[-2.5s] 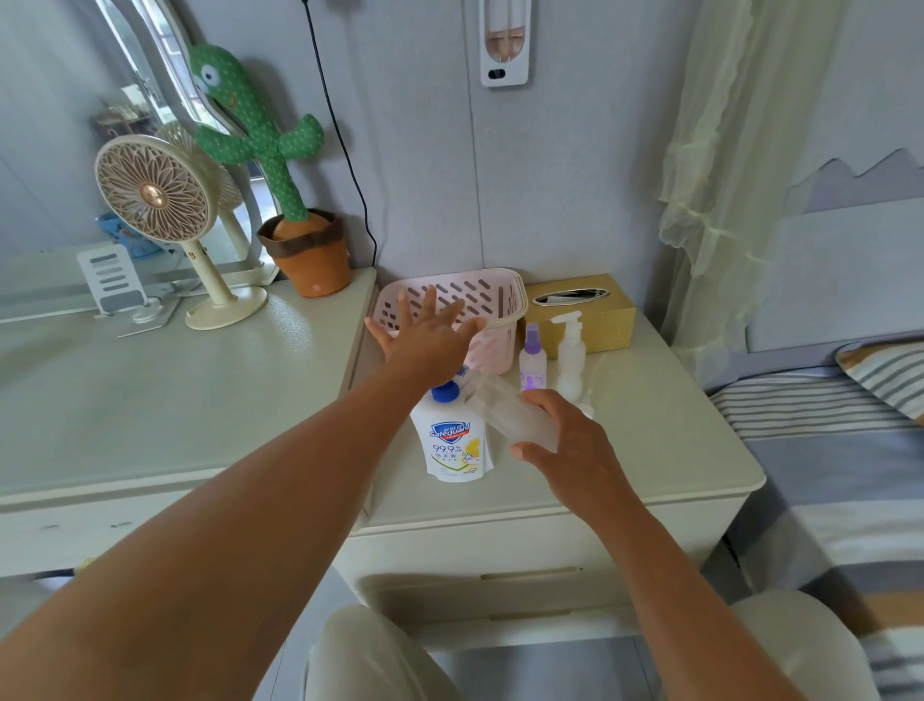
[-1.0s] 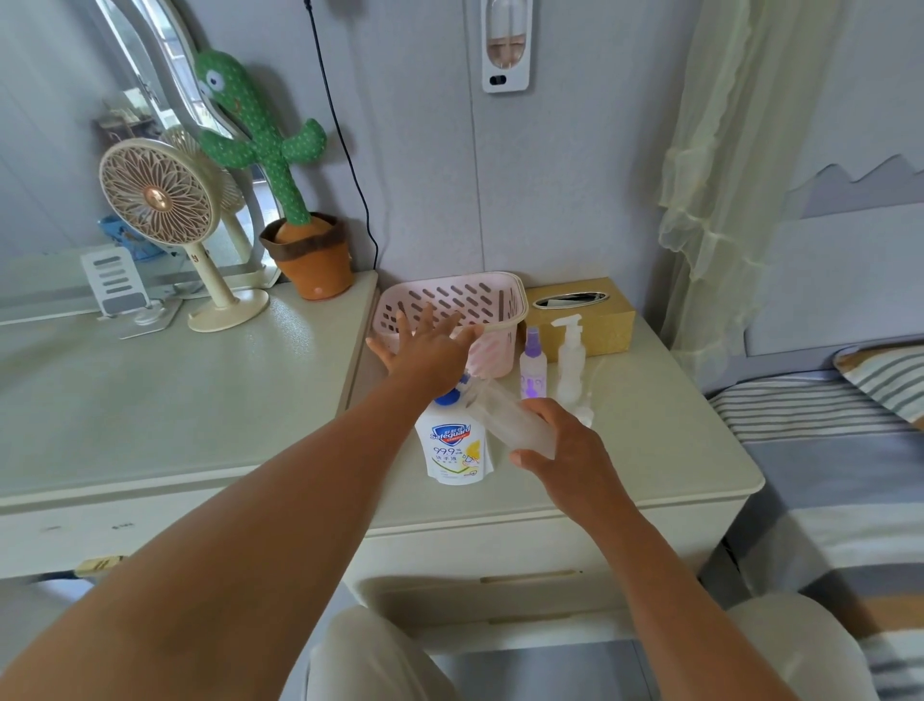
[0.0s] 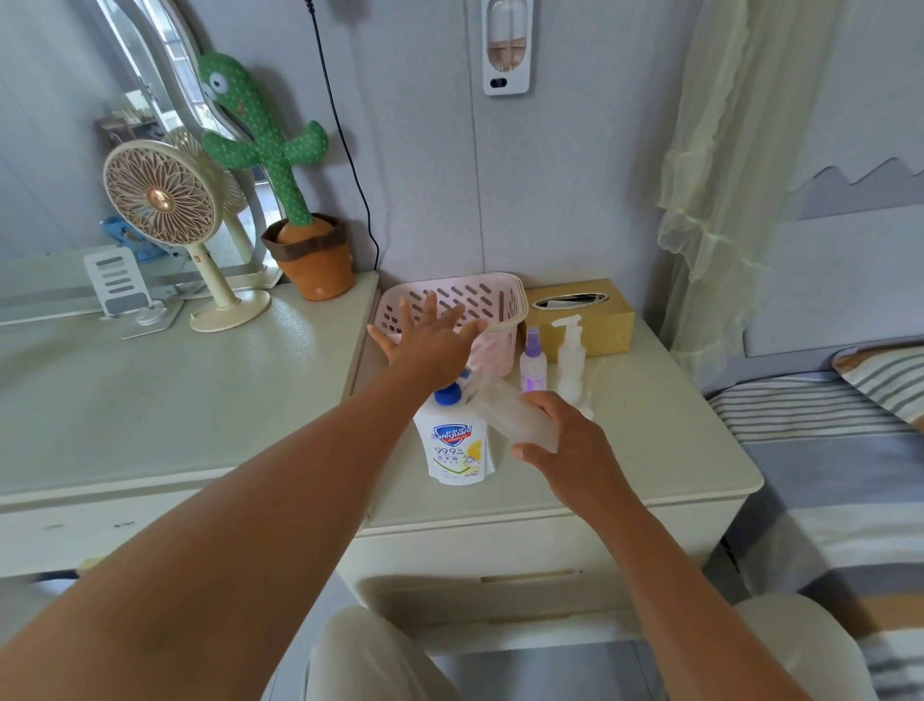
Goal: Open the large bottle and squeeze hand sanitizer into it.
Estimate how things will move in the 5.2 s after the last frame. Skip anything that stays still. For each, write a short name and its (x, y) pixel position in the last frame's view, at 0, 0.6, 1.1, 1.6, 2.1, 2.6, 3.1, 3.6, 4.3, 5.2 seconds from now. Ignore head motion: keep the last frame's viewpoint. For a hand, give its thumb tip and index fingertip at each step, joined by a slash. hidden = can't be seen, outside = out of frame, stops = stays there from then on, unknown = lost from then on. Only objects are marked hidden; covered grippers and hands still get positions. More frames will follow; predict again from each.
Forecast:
left hand: (475, 324)/(464, 301) (475, 324)/(464, 301) (466, 330)/(466, 300) (459, 350)/(473, 315) (457, 354)/(473, 317) (471, 330)/(468, 304) (475, 322)/(460, 303) (470, 329)/(466, 304) (473, 326)/(465, 304) (464, 342)/(468, 316)

